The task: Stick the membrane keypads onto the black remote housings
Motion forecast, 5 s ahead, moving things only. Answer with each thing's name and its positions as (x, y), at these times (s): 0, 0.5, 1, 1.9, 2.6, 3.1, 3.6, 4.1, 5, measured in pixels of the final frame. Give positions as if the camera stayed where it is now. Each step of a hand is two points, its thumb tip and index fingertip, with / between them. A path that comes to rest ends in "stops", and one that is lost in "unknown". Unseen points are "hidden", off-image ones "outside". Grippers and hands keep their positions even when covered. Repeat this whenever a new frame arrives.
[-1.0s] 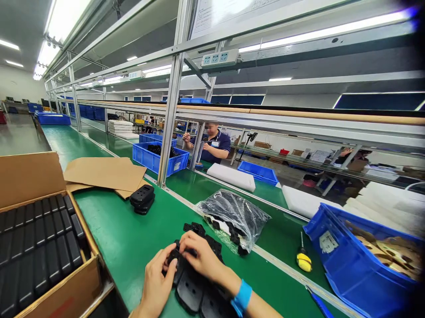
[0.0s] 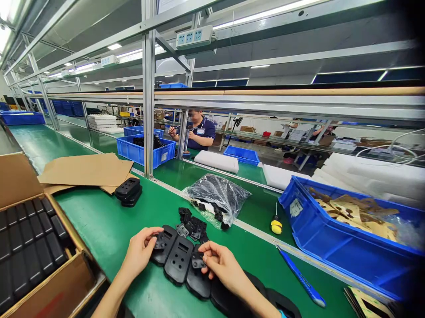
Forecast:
small black rubber button pad: (198, 260) (180, 259) stops
small black rubber button pad: hidden hidden hidden (190, 223) (206, 267) (204, 268) stops
small black rubber button pad: hidden hidden hidden hidden (183, 222) (161, 231) (171, 237) (201, 266) (226, 288)
small black rubber button pad: hidden hidden hidden hidden hidden hidden (195, 226) (234, 279) (267, 308)
left hand: (155, 237)/(162, 233) (161, 242)/(168, 233) (161, 251)/(170, 251) (168, 236)/(174, 235) (182, 225)/(184, 226) (167, 230)/(167, 227) (171, 241)/(168, 231) (197, 265)/(204, 256) (228, 290)/(234, 294)
right hand: (202, 258)/(200, 255) (183, 252)/(176, 245) (183, 268)/(172, 264) (192, 228)/(190, 226) (206, 269)/(202, 269) (203, 283)/(194, 279) (194, 227)/(193, 223) (234, 278)/(228, 271) outside/(251, 311)

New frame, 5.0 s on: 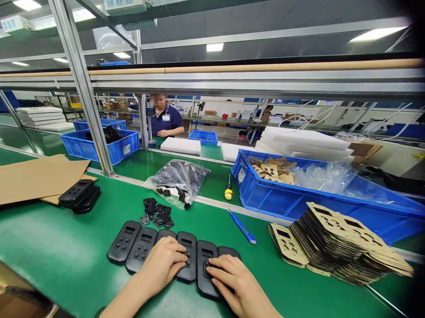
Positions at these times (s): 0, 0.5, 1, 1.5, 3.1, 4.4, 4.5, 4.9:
black remote housing: (230, 260) (230, 260) (230, 260) (230, 260) hidden (226, 277) stops
black membrane keypad: hidden hidden hidden hidden hidden (234, 253) (232, 257) (269, 244)
small black rubber button pad: (186, 261) (182, 251) stops
small black rubber button pad: hidden hidden (170, 222) (188, 220) (224, 278) stops
left hand: (186, 263)/(192, 264) (176, 249)/(183, 246) (142, 213)/(146, 211) (153, 215)/(158, 214) (211, 310)/(208, 252) (235, 249)/(221, 253) (237, 251)/(222, 256) (233, 242)/(222, 251)
right hand: (215, 277)/(205, 272) (214, 279)/(204, 275) (173, 219)/(173, 218) (190, 218)/(191, 219) unknown

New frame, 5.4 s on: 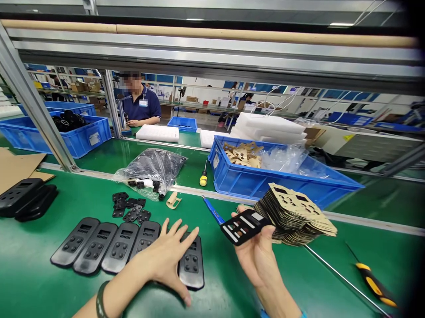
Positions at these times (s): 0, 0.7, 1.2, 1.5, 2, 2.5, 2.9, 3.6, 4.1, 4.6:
black remote housing: (191, 262) (195, 250) (199, 254) (200, 256) (199, 256) (198, 255) (198, 257) (199, 259) (210, 250) (208, 232)
black membrane keypad: (245, 226) (224, 251) (224, 245) (200, 249) (199, 252) (198, 252) (199, 254) (199, 257) (210, 249) (208, 230)
small black rubber button pad: (191, 263) (195, 254) (199, 258) (203, 260) (200, 263) (200, 263) (199, 267) hidden hidden hidden
left hand: (189, 301)/(198, 227) (200, 256)/(187, 219) (193, 244)/(193, 226) (193, 242)/(195, 229) (191, 241)/(193, 229) (193, 243)/(194, 227) (199, 254)/(194, 227) (205, 261)/(193, 227) (199, 251)/(182, 214) (192, 240)/(187, 219)
right hand: (268, 222)/(244, 211) (251, 237)/(220, 218) (229, 231)/(221, 217) (211, 240)/(209, 223) (206, 243)/(205, 225) (205, 243)/(205, 225) (206, 243)/(204, 229) (206, 245)/(204, 233) (221, 232)/(217, 221) (247, 223)/(241, 216)

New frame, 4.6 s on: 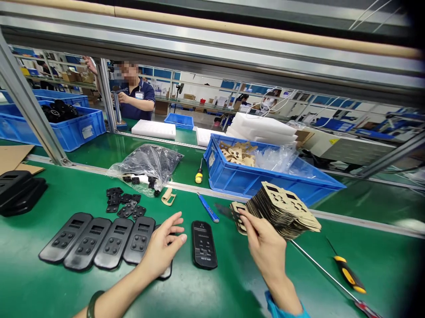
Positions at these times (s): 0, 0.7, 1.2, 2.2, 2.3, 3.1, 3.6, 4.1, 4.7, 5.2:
black remote housing: (163, 263) (163, 263) (163, 263) (195, 249) (194, 249) (192, 252) (192, 252) (191, 252) (192, 254) (193, 248)
black membrane keypad: (229, 212) (198, 253) (256, 220) (222, 246) (217, 241) (193, 249) (193, 248) (191, 248) (193, 251) (193, 245)
tan backing paper: hidden hidden (172, 208) (190, 202) stops
small black rubber button pad: hidden hidden (161, 256) (194, 255) (193, 256) (194, 262) (194, 261) (194, 263) (193, 265) (193, 259)
left hand: (187, 236)/(183, 215) (196, 248)/(188, 252) (178, 225)/(177, 217) (183, 230)/(191, 221) (185, 233)/(191, 224) (185, 237)/(190, 226) (186, 235)/(191, 226) (185, 235)/(190, 225) (196, 256)/(192, 225) (200, 256)/(195, 229)
right hand: (241, 219)/(235, 213) (194, 268)/(191, 231) (284, 224)/(257, 207) (241, 229)/(216, 215) (227, 229)/(213, 216) (201, 240)/(196, 225) (201, 239)/(197, 223) (200, 240)/(196, 224) (200, 241)/(197, 229) (203, 238)/(200, 228)

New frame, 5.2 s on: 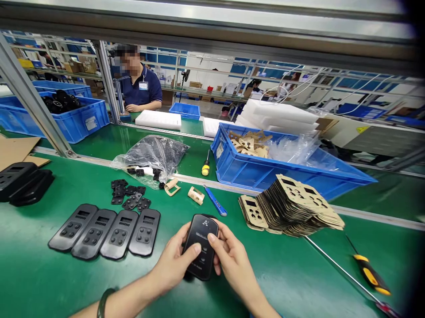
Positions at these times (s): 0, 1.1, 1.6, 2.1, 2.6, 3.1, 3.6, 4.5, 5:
black remote housing: (200, 247) (208, 235) stops
black membrane keypad: (201, 246) (207, 233) stops
black membrane keypad: hidden (251, 212) (235, 220) (211, 255) (218, 270) (197, 269) stops
tan backing paper: hidden (251, 212) (245, 224) (236, 242) (219, 275) (194, 274) (191, 272) (186, 274) (187, 274)
left hand: (206, 252)/(202, 223) (185, 224)/(187, 216) (195, 231)/(193, 219) (202, 246)/(190, 247) (201, 247)/(198, 241) (195, 240)/(195, 242) stops
right hand: (209, 233)/(206, 222) (248, 224)/(244, 211) (257, 216)/(248, 211) (204, 276)/(205, 225) (224, 290)/(206, 234) (215, 288)/(192, 238) (207, 288)/(194, 239) unknown

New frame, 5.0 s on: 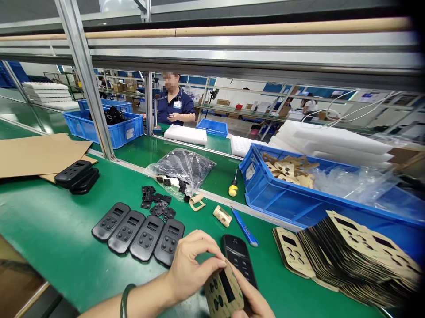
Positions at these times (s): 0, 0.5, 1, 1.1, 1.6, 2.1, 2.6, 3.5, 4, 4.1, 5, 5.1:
black remote housing: (169, 242) (169, 242) (169, 242) (169, 242) (185, 240) (203, 237) (225, 262) (232, 272) (235, 273) (235, 273) (235, 282) (235, 282)
black membrane keypad: (224, 292) (222, 293) (236, 283) (259, 284) (299, 260) (290, 269) (286, 288) (230, 273) (232, 274) (232, 274) (232, 282) (231, 281)
tan backing paper: (222, 292) (221, 293) (224, 280) (234, 277) (225, 228) stops
small black rubber button pad: (168, 246) (168, 246) (168, 246) (168, 246) (181, 250) (199, 257) (224, 266) (233, 279) (235, 282) (235, 282) (235, 289) (235, 289)
left hand: (223, 260)/(227, 263) (218, 255)/(220, 263) (231, 270)/(220, 248) (229, 269)/(222, 251) (191, 235)/(187, 215) (205, 255)/(200, 216) (222, 261)/(223, 237) (224, 254)/(229, 242) (234, 268)/(233, 241) (234, 272)/(230, 239) (241, 289)/(236, 244) (243, 287)/(238, 246)

